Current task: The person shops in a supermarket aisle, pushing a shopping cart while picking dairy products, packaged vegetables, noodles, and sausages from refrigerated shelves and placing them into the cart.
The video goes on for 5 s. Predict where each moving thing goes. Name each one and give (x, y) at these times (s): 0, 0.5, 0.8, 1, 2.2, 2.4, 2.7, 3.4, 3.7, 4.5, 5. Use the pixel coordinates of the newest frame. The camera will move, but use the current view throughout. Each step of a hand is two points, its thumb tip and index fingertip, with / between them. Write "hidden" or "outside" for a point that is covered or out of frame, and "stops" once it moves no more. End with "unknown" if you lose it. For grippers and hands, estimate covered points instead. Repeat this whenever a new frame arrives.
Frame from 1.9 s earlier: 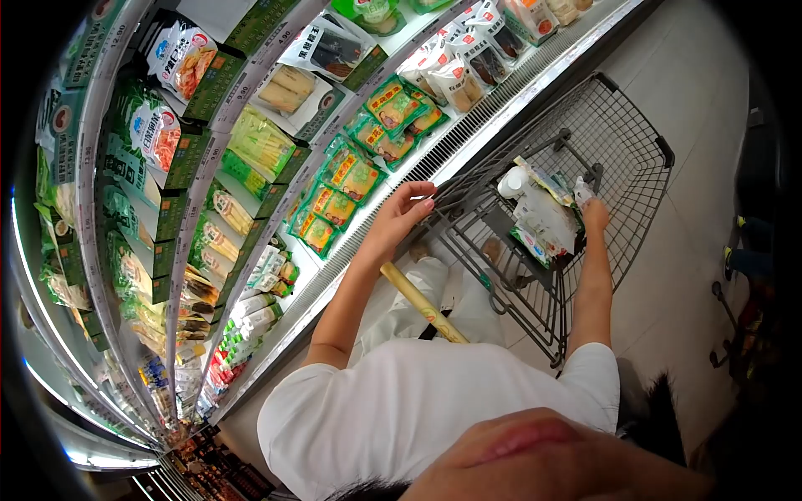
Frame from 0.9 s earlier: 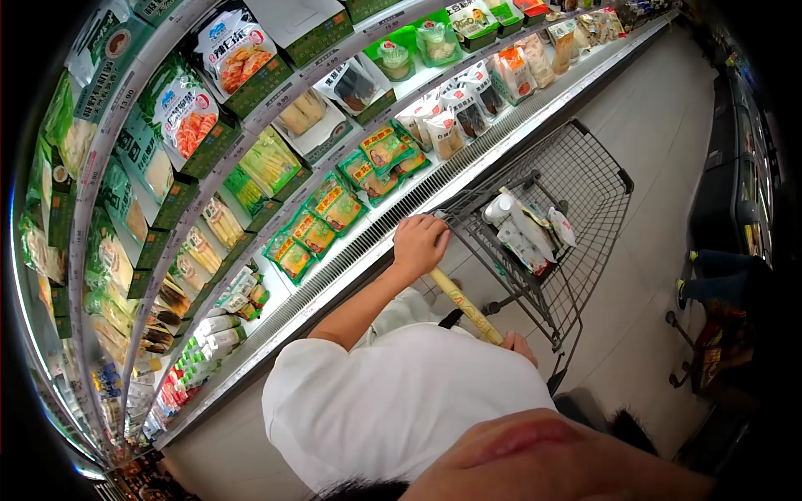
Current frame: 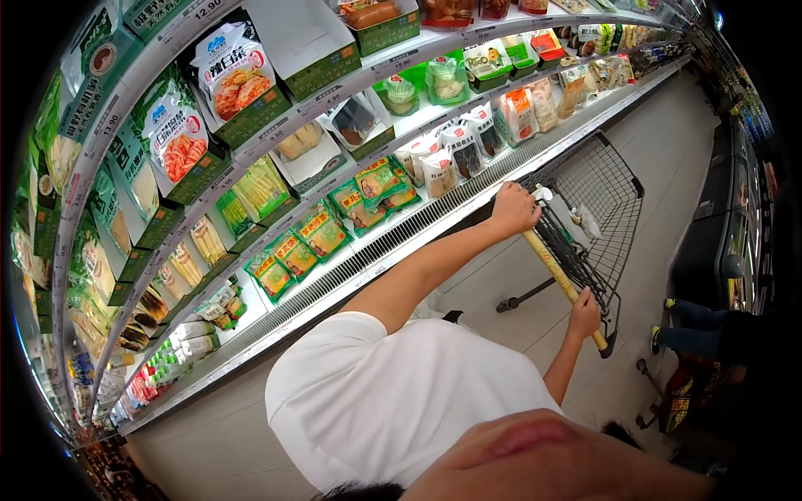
wire shopping cart with yellow handle: (576, 232) (586, 207) (597, 201) stops
clear vacuum pack with brown sausage-shaped food: (370, 10) (370, 10) (370, 10) (361, 8) (408, 61) (398, 67) (392, 73) (518, 92) (582, 115) (613, 200) (597, 225)
left hand: (538, 208)/(525, 207) (541, 225)/(546, 211) (479, 145)/(476, 130) (451, 132)/(445, 116) (418, 77)/(378, 66) (410, 82)/(372, 73) (400, 89)/(365, 83) (510, 100)/(491, 89) (579, 122)/(559, 108) (599, 167)/(589, 153) (576, 169)/(568, 156)
right hand: (588, 288)/(585, 295) (570, 172)/(567, 166) (411, 9)/outside outside (429, 0)/outside (417, 9)/(401, 2) (405, 10)/(385, 8) (551, 53)/(536, 45) (615, 89)/(604, 79) (619, 193)/(619, 193) (607, 226)/(607, 225)

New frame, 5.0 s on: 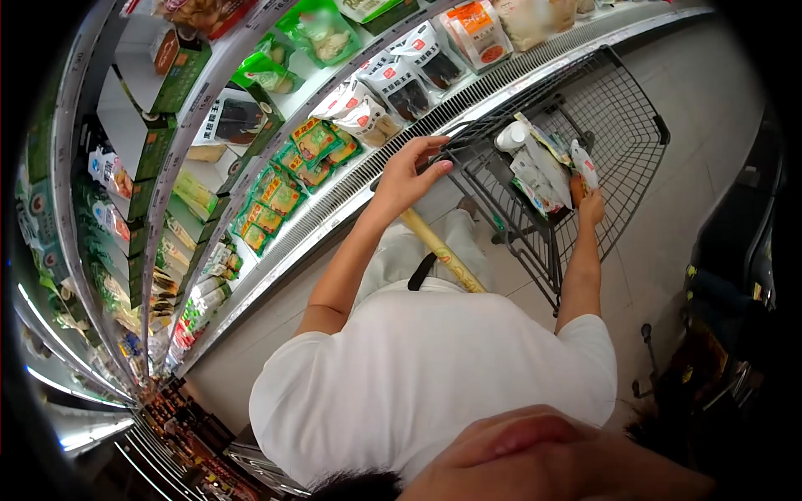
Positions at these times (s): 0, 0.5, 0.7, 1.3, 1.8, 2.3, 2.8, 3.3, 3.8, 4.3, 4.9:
green pouch of pickled garlic: (268, 69) (268, 69) (268, 69) (268, 69) (267, 80) (252, 93) (226, 182) (199, 250) (200, 230) (236, 304) (461, 318)
left hand: (450, 167)/(445, 141) (448, 169)/(443, 147) (456, 172)/(453, 149) (297, 104)/(271, 96) (255, 68)/(248, 64) (252, 87)/(245, 87) (215, 164)/(213, 158) (180, 209)/(177, 201) (180, 203)/(148, 183) (333, 185)/(342, 182) (461, 167)/(465, 164)
right hand: (590, 193)/(592, 191) (580, 205)/(586, 199) (578, 203)/(588, 197) (588, 196)/(594, 190) (587, 199)/(594, 193) (389, 116)/(396, 91) (266, 191)/(264, 153) (242, 231)/(249, 198) (265, 205)/(273, 174) (376, 225)/(390, 184) (548, 212)/(541, 183)

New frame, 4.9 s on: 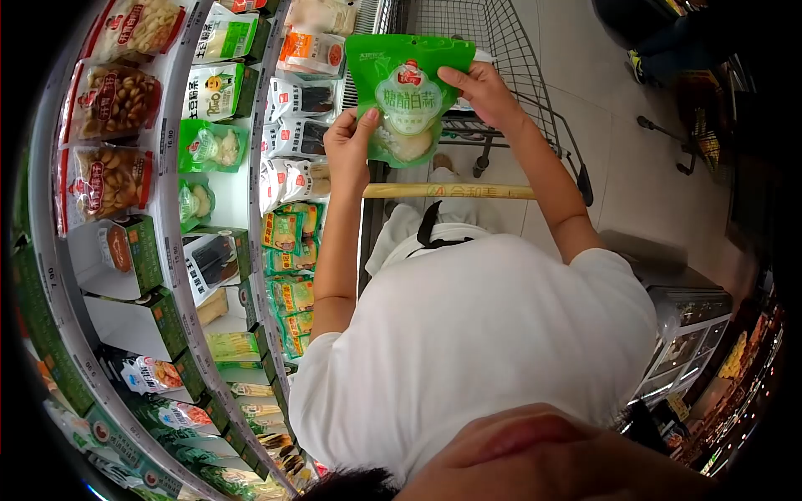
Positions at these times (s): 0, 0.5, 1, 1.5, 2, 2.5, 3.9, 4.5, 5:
wire shopping cart with yellow handle: (482, 94) (482, 94) (482, 94) (482, 94) (482, 94) (446, 58) outside outside outside
green pouch of pickled garlic: (407, 98) outside outside (438, 44) stops
left hand: (373, 111)/(375, 109) (388, 90)/(382, 81) (372, 133)/(369, 128) (371, 131)/(368, 124) (405, 151)/(396, 148) (417, 113)/(409, 112) (161, 85)/(134, 103) (156, 93)/(129, 112) (226, 45)/(193, 54)
right hand: (446, 74)/(427, 68) (447, 2)/(453, 5) (413, 27)/(421, 32) (425, 47)/(428, 41) (484, 153)/(481, 139) (492, 133)/(494, 135) outside outside (548, 17)/(554, 24)

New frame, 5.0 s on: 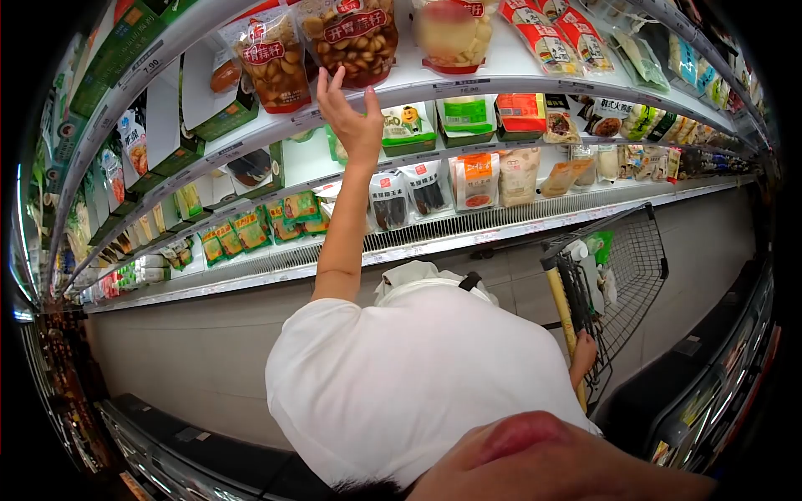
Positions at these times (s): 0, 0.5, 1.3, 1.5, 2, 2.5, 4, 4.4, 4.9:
wire shopping cart with yellow handle: (601, 282) (581, 409) (506, 145) stops
green and white potato noodle bag: (405, 123) (405, 123) (405, 123) (405, 123) (405, 123) (405, 123) (340, 218) (382, 211) (371, 207)
left hand: (380, 104)/(353, 83) (286, 484)/(267, 492) (357, 329)/(340, 325) (357, 327)/(344, 322) (357, 312)/(345, 306) (337, 291)/(322, 284) (327, 226)/(321, 223) (369, 222)/(374, 210) (362, 215)/(358, 208)
right hand: (583, 331)/(581, 336) (576, 424)/(578, 421) (454, 307)/(453, 305) (453, 305)/(458, 308) (457, 297)/(447, 288) (464, 296)/(455, 296) (424, 225)/(417, 222) (404, 201)/(398, 191) (388, 202)/(381, 191)

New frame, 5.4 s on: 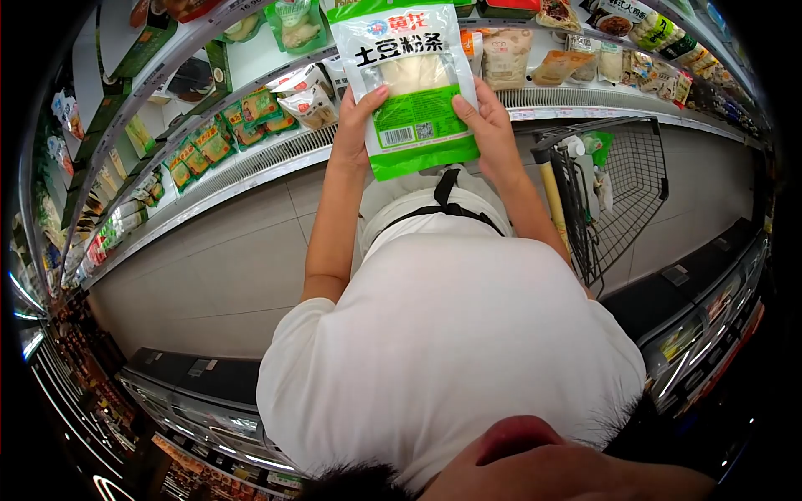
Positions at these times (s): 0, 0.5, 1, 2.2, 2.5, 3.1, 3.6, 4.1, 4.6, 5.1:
wire shopping cart with yellow handle: (599, 188) (599, 188) (599, 188) (599, 188) (599, 188) (599, 188) (599, 188) (612, 191) (626, 187) (657, 175)
green and white potato noodle bag: (406, 88) (406, 86) (436, 73) (595, 224) (617, 257) (633, 183) (581, 180) (660, 168) stops
left hand: (384, 88)/(386, 71) (383, 87)/(386, 71) (405, 98)/(410, 73) (607, 221)/(615, 208) (636, 247)/(640, 239) (641, 178)/(643, 168) (621, 178)/(622, 170) (594, 181)/(596, 168) (619, 165)/(616, 160) (653, 164)/(649, 159)
right hand: (455, 98)/(451, 74) (455, 95)/(451, 71) (453, 89)/(435, 65) (629, 268)/(632, 247) (640, 274)/(643, 271) (651, 197)/(650, 195) (595, 204)/(596, 192) (616, 240)/(618, 231) (597, 229)/(603, 226) (641, 183)/(638, 185)

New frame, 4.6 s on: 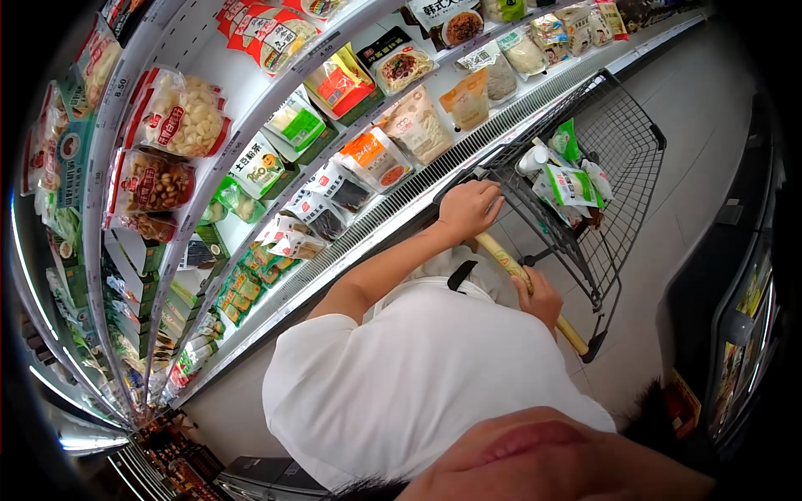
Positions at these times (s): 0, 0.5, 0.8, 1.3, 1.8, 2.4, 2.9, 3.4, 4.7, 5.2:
wire shopping cart with yellow handle: (570, 198) (603, 157) (616, 138) (635, 94) stops
Korean spicy chicken noodle packet: (449, 18) (449, 18) (449, 18) (449, 18) (452, 16) (467, 32) (475, 47) (483, 47) (692, 128) (710, 185)
left hand: (502, 199)/(497, 195) (564, 160)/(558, 157) (539, 115)/(540, 93) (444, 31)/(414, 25) (442, 27)/(427, 28) (456, 48)/(449, 50) (460, 64)/(454, 66) (468, 62)/(460, 65) (677, 113)/(670, 113) (697, 170)/(694, 164)
right hand: (515, 278)/(528, 270) (559, 193)/(566, 194) (585, 160)/(592, 169) (590, 81)/(594, 83) (469, 11)/(474, 6) (496, 25)/(492, 29) (508, 41)/(503, 43) (517, 43)/(512, 44) (703, 159)/(697, 157) (712, 206)/(713, 198)

